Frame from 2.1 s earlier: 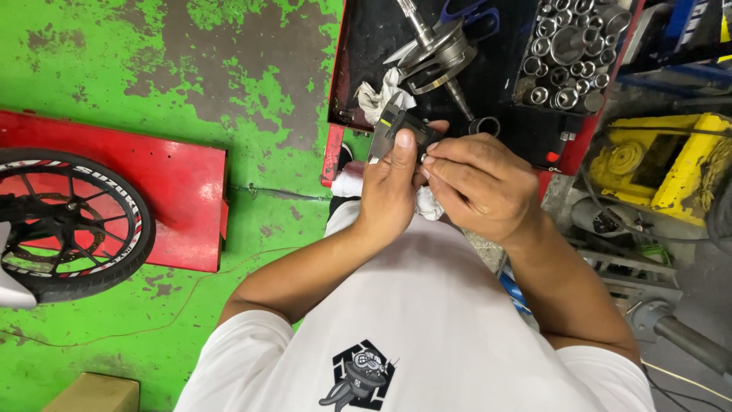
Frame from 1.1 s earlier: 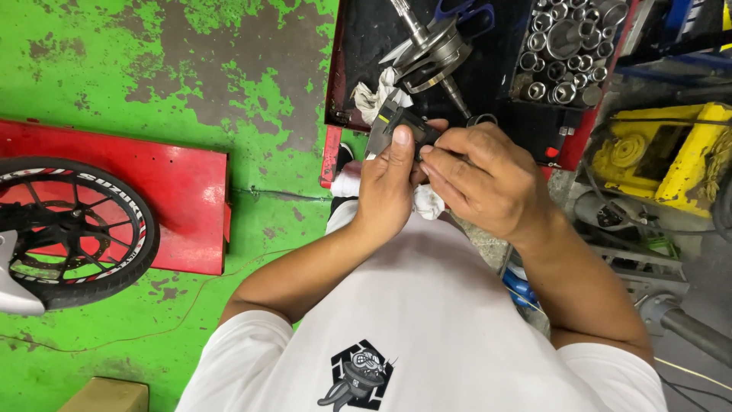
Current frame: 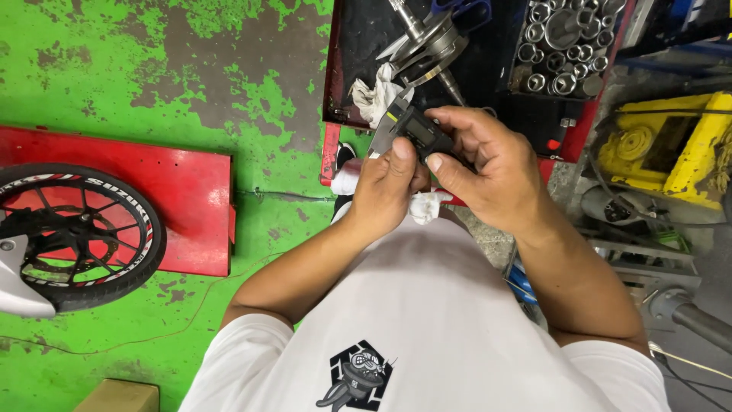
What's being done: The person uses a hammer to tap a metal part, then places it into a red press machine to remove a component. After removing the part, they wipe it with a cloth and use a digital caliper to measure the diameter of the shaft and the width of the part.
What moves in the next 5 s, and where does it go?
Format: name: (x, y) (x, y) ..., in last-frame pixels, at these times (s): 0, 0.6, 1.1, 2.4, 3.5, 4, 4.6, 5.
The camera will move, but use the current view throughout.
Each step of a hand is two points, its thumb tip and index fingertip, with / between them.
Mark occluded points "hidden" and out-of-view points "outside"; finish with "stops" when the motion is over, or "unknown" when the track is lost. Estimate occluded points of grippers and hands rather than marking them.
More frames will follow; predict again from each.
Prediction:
digital caliper: (421, 132) (436, 134) (432, 150) (427, 154) (425, 161) stops
small crumpled white cloth: (427, 206) (391, 189) hidden hidden hidden hidden hidden hidden
left hand: (408, 139)/(420, 197) (399, 144)/(405, 125) (408, 160)/(401, 162) (409, 162)/(382, 176) (408, 168)/(379, 182) (407, 173)/(378, 187) (408, 174)/(378, 188) (408, 169)/(383, 182)
right hand: (434, 158)/(432, 109) (448, 158)/(449, 113) (449, 168)/(445, 131) (439, 171)/(434, 134) (441, 179)/(432, 139) stops

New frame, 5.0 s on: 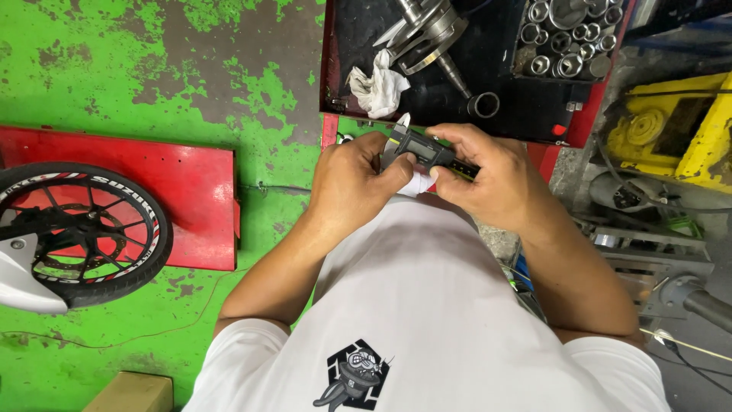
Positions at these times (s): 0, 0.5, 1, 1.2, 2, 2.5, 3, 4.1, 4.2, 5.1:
digital caliper: (423, 150) (439, 116) (449, 98) (441, 97) (431, 99) (431, 99) (429, 104) (431, 121) (431, 115) (480, 117)
small crumpled white cloth: hidden (383, 168) (409, 167) (415, 166) (406, 154) (411, 155) (409, 158) (416, 188) (417, 183) (383, 93)
small black battery cover: hidden hidden (412, 142) (429, 140) (429, 128) (430, 126) hidden hidden hidden hidden
left hand: (407, 159)/(382, 173) (370, 148)/(387, 126) (418, 155)/(415, 132) (430, 150)/(428, 137) (428, 133)/(418, 125) (423, 128)/(413, 125) (427, 133)/(412, 129) (434, 150)/(436, 142) (436, 146)/(440, 137) (385, 87)/(392, 72)
right hand: (438, 169)/(430, 126) (470, 135)/(453, 106) (478, 128)/(464, 88) (474, 130)/(461, 87) (461, 132)/(450, 84) (456, 133)/(453, 84) (446, 133)/(450, 88) (456, 135)/(450, 95) (454, 132)/(447, 93) (475, 143)/(496, 91)

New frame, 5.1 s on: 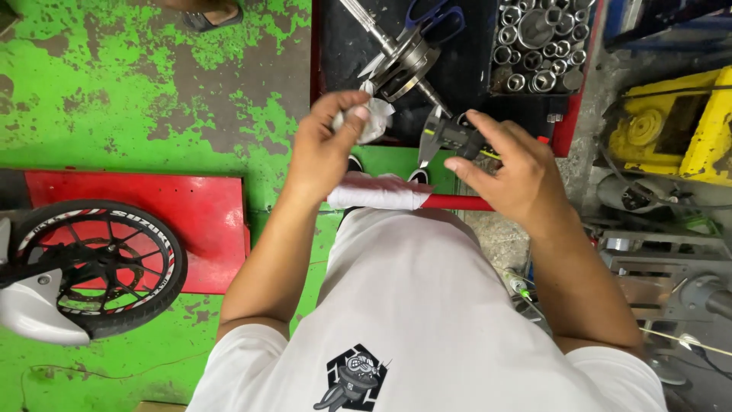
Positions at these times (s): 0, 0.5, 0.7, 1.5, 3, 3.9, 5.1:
digital caliper: (455, 137) (475, 140) (484, 145) (502, 147) (453, 104) (430, 79) (463, 100)
steel crankshaft assembly: (404, 65) (404, 65) (404, 65) (403, 64) (396, 109) (389, 99) (402, 111)
small crumpled white cloth: (369, 119) (342, 92) stops
left hand: (365, 117)/(371, 102) (397, 85)/(376, 28) (395, 96)/(385, 53) (415, 96)/(388, 24) (409, 134)/(382, 86) (408, 121)/(373, 64) (421, 134)/(375, 73)
right hand: (453, 161)/(467, 112) (479, 176)/(503, 122) (487, 173)/(519, 130) (500, 180)/(536, 136) (459, 126)/(471, 86) (432, 98)/(445, 70) (480, 158)/(503, 79)

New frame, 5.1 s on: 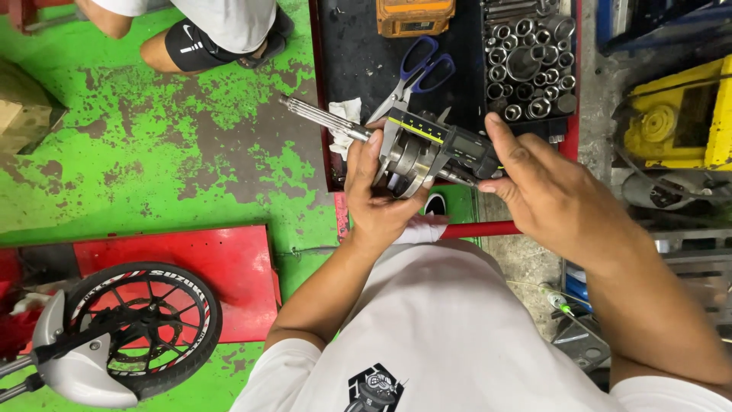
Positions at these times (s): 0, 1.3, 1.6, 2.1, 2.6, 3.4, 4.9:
digital caliper: (460, 144) (467, 172) (471, 172) (480, 168) (492, 159) (508, 115) (500, 153)
steel crankshaft assembly: (406, 157) (411, 183) (414, 183) (421, 180) (430, 173) (446, 134) (439, 175)
left hand: (427, 175)/(376, 132) (430, 198)/(380, 169) (429, 196)/(381, 172) (440, 195)/(381, 166) (443, 186)/(385, 145) (485, 172)/(424, 68) (409, 131)/(436, 128)
right hand: (486, 192)/(493, 125) (482, 209)/(505, 153) (485, 208)/(508, 152) (467, 205)/(508, 142) (479, 183)/(543, 155) (473, 159)/(493, 161) (529, 199)/(527, 132)

